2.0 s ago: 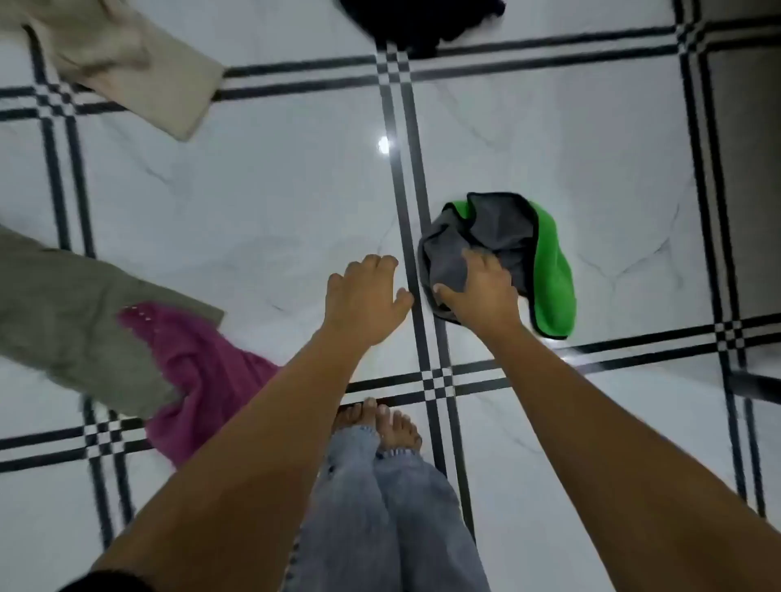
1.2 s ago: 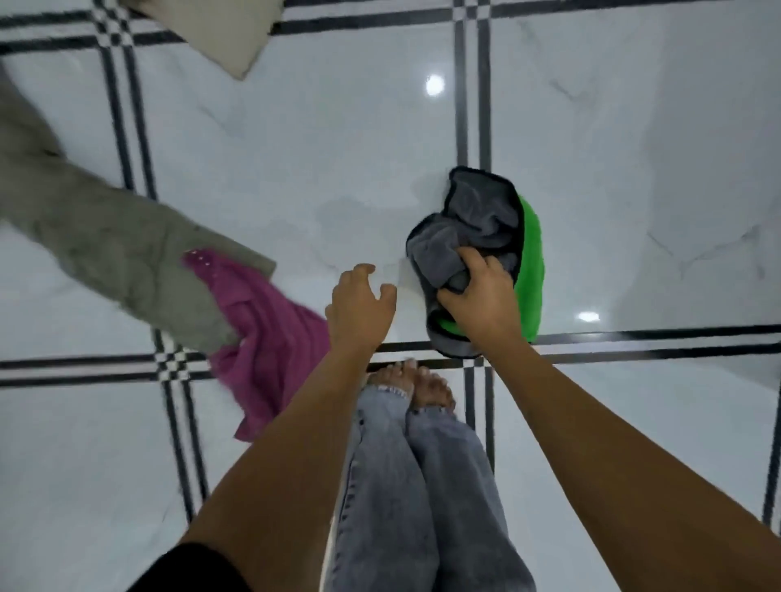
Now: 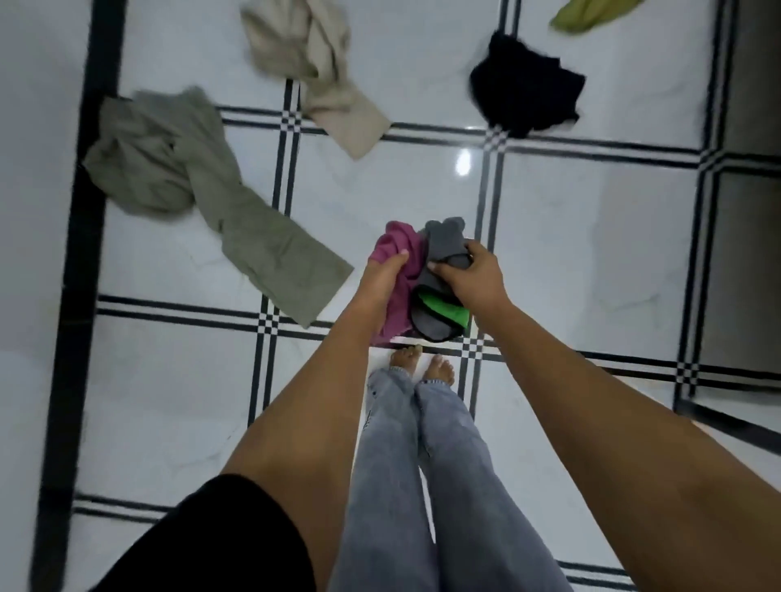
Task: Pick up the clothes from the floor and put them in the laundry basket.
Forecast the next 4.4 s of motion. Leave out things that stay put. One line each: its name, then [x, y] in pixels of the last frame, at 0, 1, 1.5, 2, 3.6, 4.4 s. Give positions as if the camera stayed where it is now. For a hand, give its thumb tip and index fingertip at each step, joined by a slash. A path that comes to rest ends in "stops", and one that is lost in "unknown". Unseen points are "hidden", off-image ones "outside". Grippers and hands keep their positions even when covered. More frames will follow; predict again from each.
green and grey towel: [442, 281] outside outside outside outside outside
magenta garment: [397, 271] outside outside outside outside outside

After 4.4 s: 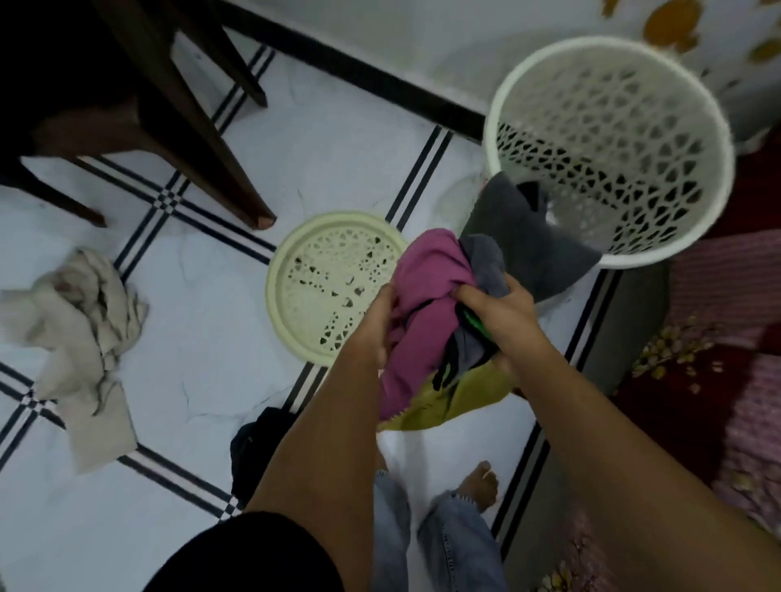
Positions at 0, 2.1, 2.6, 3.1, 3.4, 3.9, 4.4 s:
green and grey towel: [476, 305] [500, 244] stops
magenta garment: [421, 311] hidden hidden hidden hidden hidden [665, 93]
mustard yellow garment: [458, 397] [458, 397] [437, 375] [318, 439] [316, 449] [307, 452] [424, 320]
small black garment: [259, 449] [259, 449] [259, 449] [259, 449] [277, 457] [290, 454] [266, 286]
left hand: [399, 281]/[427, 298] [446, 364]/[448, 364] [420, 369]/[431, 372] [313, 442]/[307, 438] [307, 447]/[265, 468] [289, 476]/[285, 474] [350, 303]/[333, 312]
right hand: [453, 281]/[468, 272] [464, 359]/[498, 361] [442, 371]/[454, 367] [364, 414]/[379, 405] [345, 432]/[357, 418] [331, 438]/[351, 427] [406, 304]/[442, 280]

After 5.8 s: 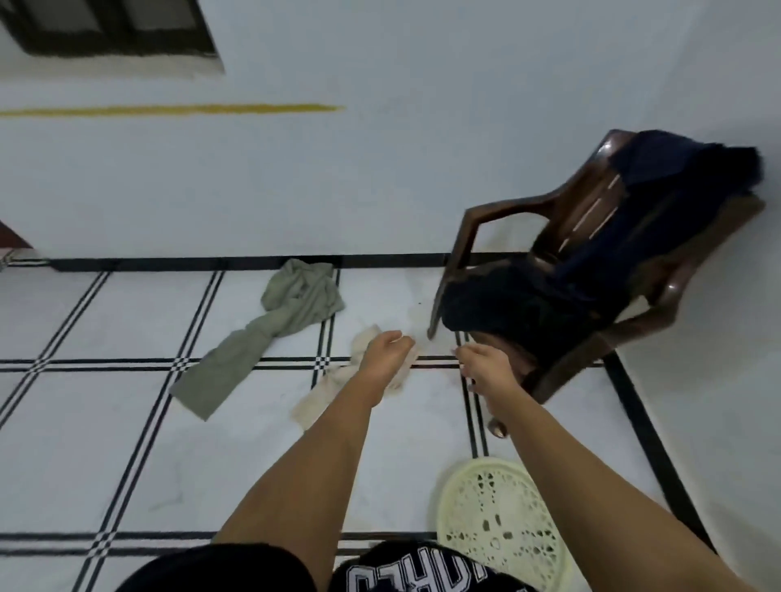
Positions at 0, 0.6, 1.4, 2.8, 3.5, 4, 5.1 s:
beige trousers: [348, 378] [348, 378] [374, 356] [320, 288] [329, 199] [444, 233] hidden
olive green trousers: [275, 317] [275, 317] [275, 317] [286, 293] [301, 187] [398, 201] hidden
left hand: [412, 338]/[404, 333] [332, 292]/[332, 297] [355, 347]/[356, 350] [301, 301]/[297, 301] [325, 210]/[325, 203] [449, 242]/[465, 232] unknown
right hand: [453, 347]/[456, 348] [354, 298]/[376, 303] [369, 351]/[391, 353] [326, 284]/[334, 280] [326, 197]/[354, 204] [460, 222]/[488, 236] unknown

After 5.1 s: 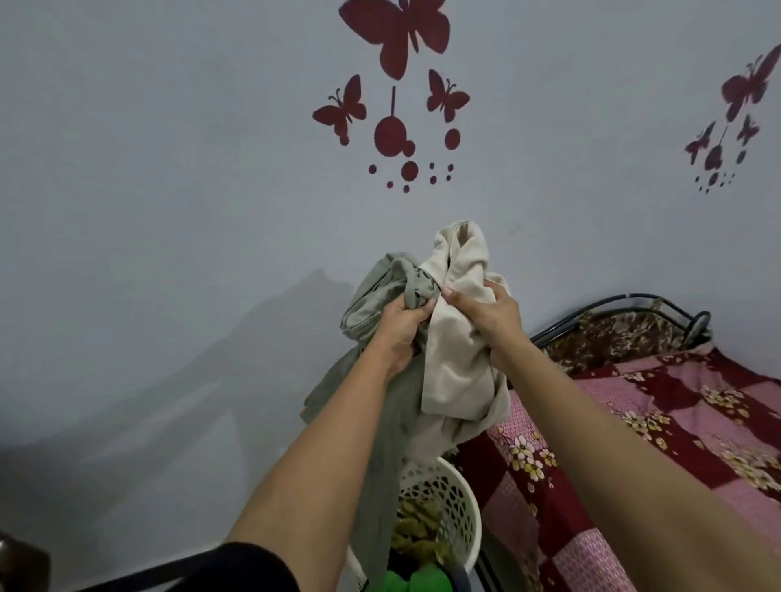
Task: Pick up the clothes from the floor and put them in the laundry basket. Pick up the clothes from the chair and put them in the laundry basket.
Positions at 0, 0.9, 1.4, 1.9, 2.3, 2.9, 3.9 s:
green and grey towel: [421, 580] [421, 580] outside [402, 562] [440, 529] [440, 529] hidden
beige trousers: [461, 342] [429, 468] [434, 483] [434, 483] hidden hidden hidden
olive green trousers: [378, 336] [399, 471] [412, 480] [412, 480] hidden hidden hidden
grey jeans: hidden hidden hidden outside [404, 568] stops
cream perforated laundry basket: [427, 519] [427, 519] [427, 519] [427, 519] [427, 519] [414, 563] outside
left hand: [439, 299]/[446, 292] [401, 503]/[407, 495] [410, 579]/[383, 591] [380, 523]/[392, 525] [375, 543]/[361, 552] outside outside
right hand: [443, 284]/[460, 283] [425, 492]/[432, 486] [445, 582]/[469, 583] [438, 509]/[440, 516] [450, 524]/[452, 527] outside outside

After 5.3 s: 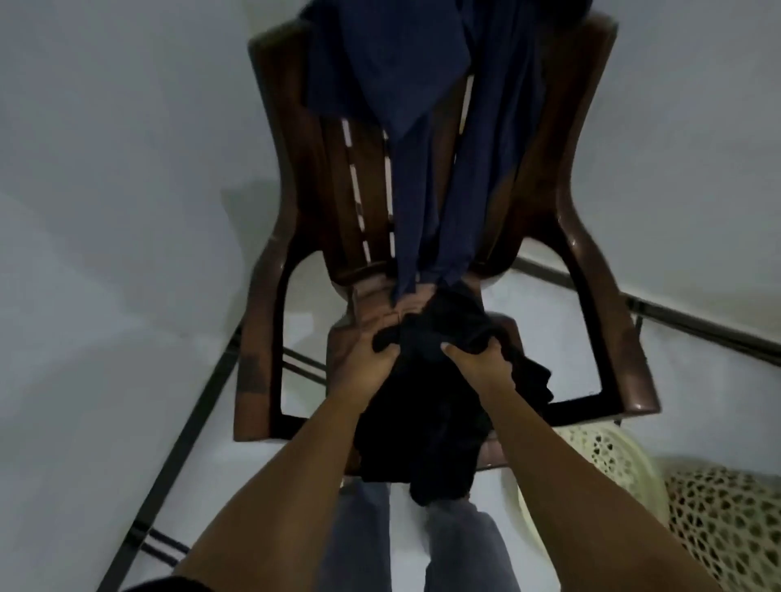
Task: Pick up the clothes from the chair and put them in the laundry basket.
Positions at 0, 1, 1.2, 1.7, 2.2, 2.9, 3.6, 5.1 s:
large black garment: [433, 391] [464, 399] [515, 404] [583, 230] [525, 105] [545, 104] outside outside
navy blue shirt: [433, 85] [433, 85] [433, 85] [433, 85] [410, 50] [451, 18] outside outside
left hand: [403, 344]/[391, 328] [441, 327]/[431, 311] [469, 298]/[450, 278] [474, 59]/[440, 77] [471, 18]/outside outside outside unknown
right hand: [440, 339]/[490, 340] [481, 353]/[492, 344] [550, 325]/[566, 304] [712, 28]/[773, 25] outside/[655, 4] outside unknown

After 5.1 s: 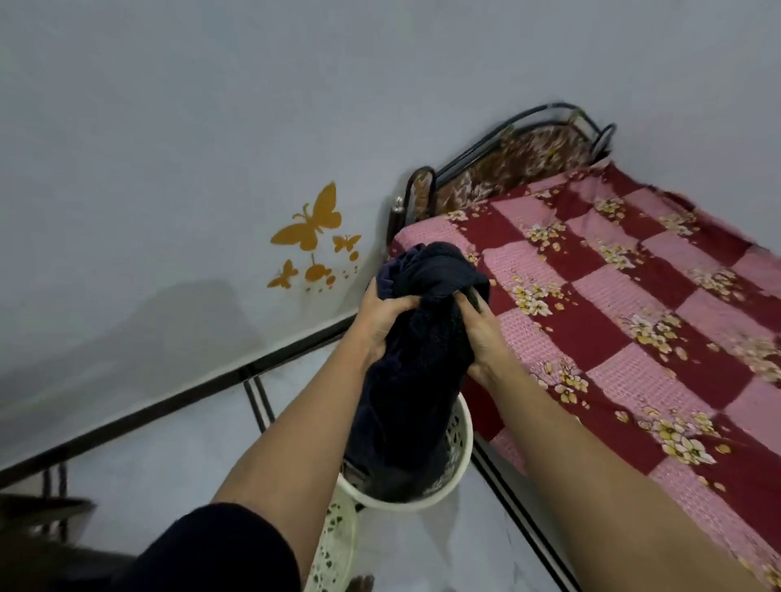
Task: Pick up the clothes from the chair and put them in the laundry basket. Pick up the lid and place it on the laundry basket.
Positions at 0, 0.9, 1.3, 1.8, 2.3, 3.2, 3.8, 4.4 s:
large black garment: [427, 354] [403, 441] [398, 452] [347, 346] stops
navy blue shirt: [381, 354] [359, 413] [360, 422] [366, 425] [366, 425] [366, 425] [366, 425] hidden
round cream basket lid: [330, 543] [330, 543] [330, 543] [330, 543] [330, 543] [330, 543] [330, 543] [279, 490]
cream perforated laundry basket: [409, 452] [409, 452] [409, 452] [391, 427] [386, 432] [328, 346] [353, 339] [353, 339]
left hand: [428, 300]/[409, 272] [385, 420]/[368, 405] [383, 432]/[368, 418] [374, 470]/[354, 458] [362, 496]/[364, 500] [315, 380]/[317, 382] [343, 488]/[332, 495] [292, 507]/[282, 510]
right hand: [447, 292]/[449, 282] [389, 423]/[390, 402] [385, 435]/[386, 415] [447, 439]/[449, 428] [456, 455]/[457, 448] [393, 346]/[393, 344] [358, 444]/[361, 441] [335, 494]/[334, 493]

